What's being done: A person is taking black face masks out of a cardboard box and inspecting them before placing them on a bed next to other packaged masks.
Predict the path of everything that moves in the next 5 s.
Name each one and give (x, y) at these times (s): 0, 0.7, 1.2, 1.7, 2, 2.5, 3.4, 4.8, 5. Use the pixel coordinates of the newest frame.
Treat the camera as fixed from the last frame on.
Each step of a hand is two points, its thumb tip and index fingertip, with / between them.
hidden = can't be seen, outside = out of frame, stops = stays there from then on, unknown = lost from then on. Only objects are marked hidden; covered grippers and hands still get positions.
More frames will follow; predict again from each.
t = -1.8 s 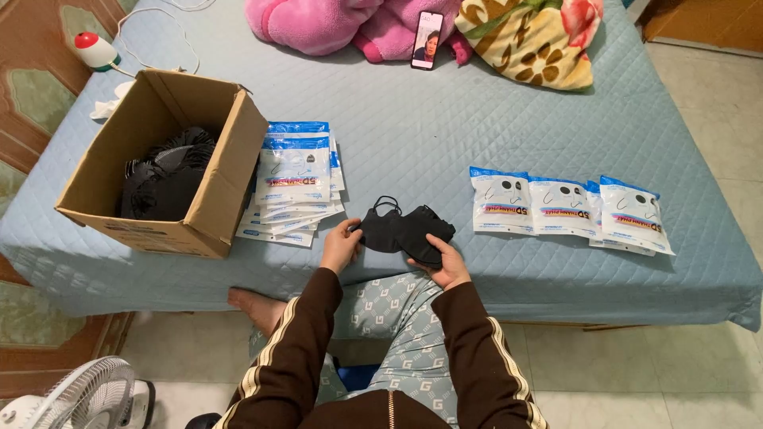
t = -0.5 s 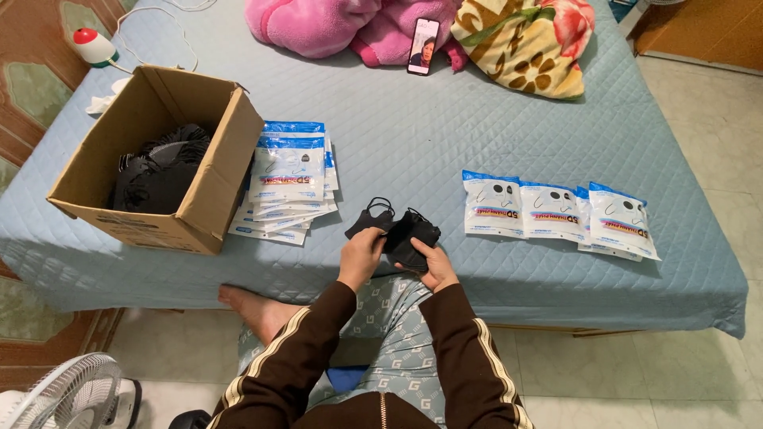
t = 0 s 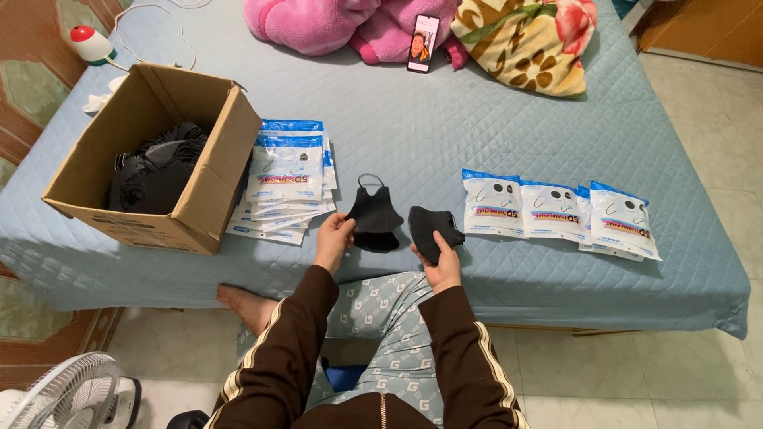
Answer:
stack of black face masks: (433, 232) (427, 234) (420, 235) (410, 238) (407, 239) (406, 239) (407, 239) (411, 241) (415, 241)
black face mask: (374, 211) (372, 226) (374, 227) (371, 230) (370, 231) (369, 231) (369, 233) (364, 219) (364, 219)
left hand: (352, 222)/(352, 219) (351, 231)/(351, 222) (350, 232)/(350, 221) (350, 232)/(352, 223) (351, 233)/(352, 224) (351, 233)/(351, 224) (349, 230)/(351, 221) (385, 238)/(383, 233) (382, 234)/(381, 231)
right hand: (434, 231)/(435, 230) (429, 231)/(430, 231) (424, 233)/(424, 230) (412, 238)/(410, 233) (410, 239)/(407, 234) (410, 240)/(407, 234) (410, 239)/(408, 234) (411, 239)/(409, 233) (417, 234)/(414, 229)

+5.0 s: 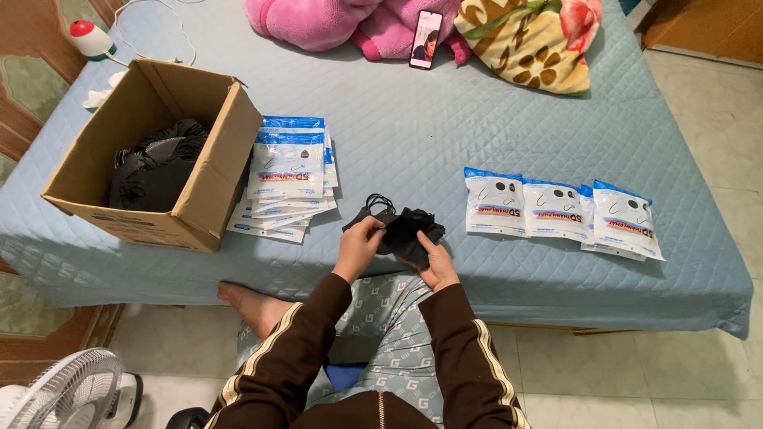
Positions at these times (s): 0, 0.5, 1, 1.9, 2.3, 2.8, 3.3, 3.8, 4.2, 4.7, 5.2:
stack of black face masks: (416, 240) (433, 230) (425, 232) (420, 234) (420, 234) (416, 235) (412, 236) (413, 234) (412, 234) (424, 232) (432, 225)
black face mask: (399, 229) (373, 224) (374, 229) (372, 228) (375, 223) (375, 223) (375, 223) (375, 223) (375, 223) hidden hidden
black face mask: hidden hidden hidden hidden hidden hidden hidden hidden hidden (403, 218) (374, 210)
left hand: (383, 233)/(381, 230) (353, 229)/(353, 220) (351, 231)/(352, 222) (356, 242)/(349, 216) (371, 251)/(361, 211) (374, 250)/(367, 218) (375, 249)/(367, 218) (389, 234)/(378, 207) (395, 238)/(387, 212) (378, 223)/(378, 218) (350, 220)/(349, 216)
right hand: (418, 232)/(415, 228) (438, 226)/(435, 228) (429, 228)/(427, 227) (424, 231)/(423, 229) (424, 231)/(422, 229) (420, 232)/(420, 228) (415, 233)/(412, 229) (415, 234)/(414, 228) (414, 237)/(413, 228) (427, 229)/(425, 224) (440, 226)/(441, 226)

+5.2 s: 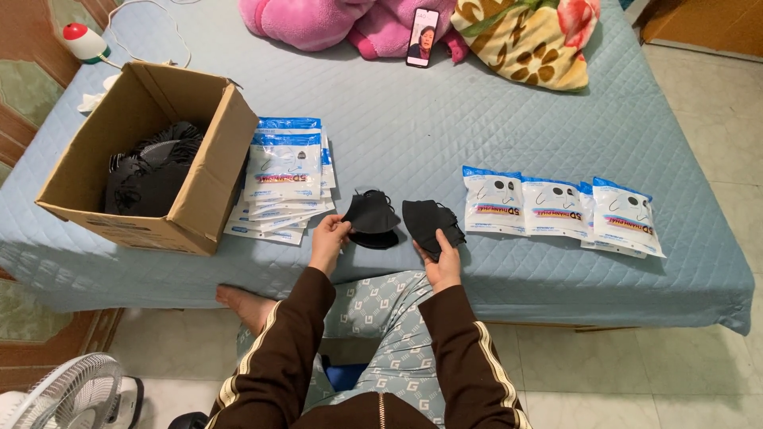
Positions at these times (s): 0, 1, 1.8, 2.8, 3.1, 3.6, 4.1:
stack of black face masks: (430, 226) (426, 228) (424, 228) (418, 229) (414, 230) (417, 233) (431, 231)
black face mask: hidden hidden hidden hidden hidden (397, 224) (386, 208)
left hand: (348, 222)/(346, 219) (348, 231)/(348, 221) (347, 230)/(348, 220) (342, 225)/(345, 215) (377, 226)/(369, 212) (381, 229)/(378, 225) (357, 215)/(356, 211)
right hand: (439, 227)/(440, 227) (434, 229)/(434, 228) (432, 230)/(431, 227) (423, 232)/(425, 227) (417, 234)/(420, 227) (416, 236)/(420, 229) (424, 232)/(429, 229)

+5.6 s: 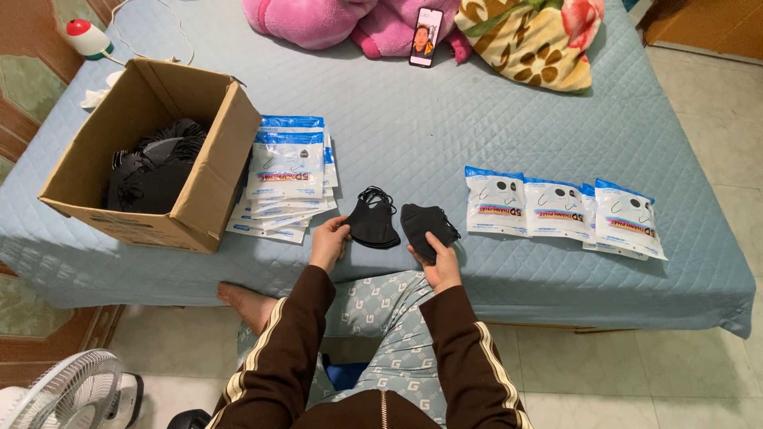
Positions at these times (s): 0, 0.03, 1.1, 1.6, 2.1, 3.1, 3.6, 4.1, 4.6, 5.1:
stack of black face masks: (427, 230) (427, 230) (407, 237) stops
right hand: (427, 232)/(429, 228) (427, 232)/(429, 229) (409, 239)/(409, 229) (406, 241)/(405, 232) stops

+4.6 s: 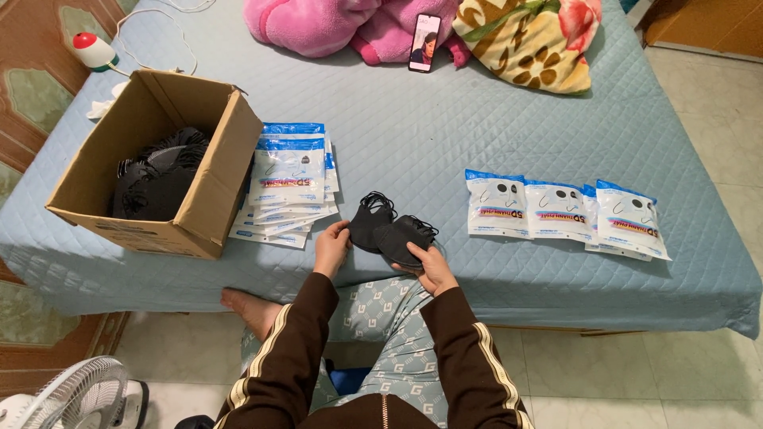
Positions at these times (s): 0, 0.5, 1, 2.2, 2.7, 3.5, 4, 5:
stack of black face masks: (404, 241) (404, 241) (404, 241) (409, 237) (423, 234) stops
black face mask: hidden hidden hidden hidden (372, 209) (372, 225) stops
left hand: (346, 230)/(349, 222) (347, 231)/(349, 223) (346, 230)/(348, 222) (378, 234)/(376, 230) (347, 214)/(348, 213) (347, 229)/(349, 222) stops
right hand: (408, 243)/(406, 236) (407, 243)/(405, 237) (407, 243)/(406, 236) (411, 239)/(410, 231) (428, 233)/(427, 230) stops

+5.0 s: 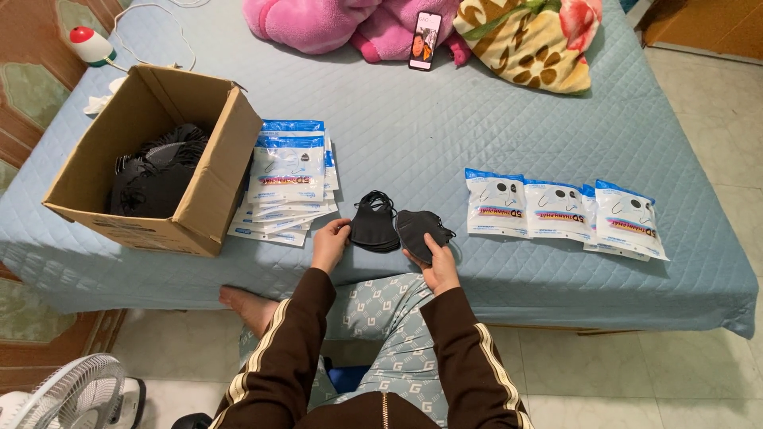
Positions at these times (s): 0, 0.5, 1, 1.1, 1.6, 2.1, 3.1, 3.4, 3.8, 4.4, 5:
left hand: (349, 229)/(351, 223) (349, 229)/(351, 223) (348, 230)/(350, 223) (348, 230)/(350, 223) (349, 231)/(351, 223) (349, 229)/(350, 223) (349, 230)/(351, 224) (348, 230)/(349, 222) (347, 223)/(348, 216) (390, 238)/(382, 218) (388, 243)/(377, 222)
right hand: (426, 233)/(425, 230) (426, 234)/(424, 231) (425, 233)/(423, 231) (425, 233)/(423, 230) (425, 233)/(423, 230) (425, 234)/(423, 230) (424, 233)/(422, 230) (423, 233)/(422, 230) (416, 236)/(416, 230) (413, 238)/(414, 229) (409, 240)/(411, 231)

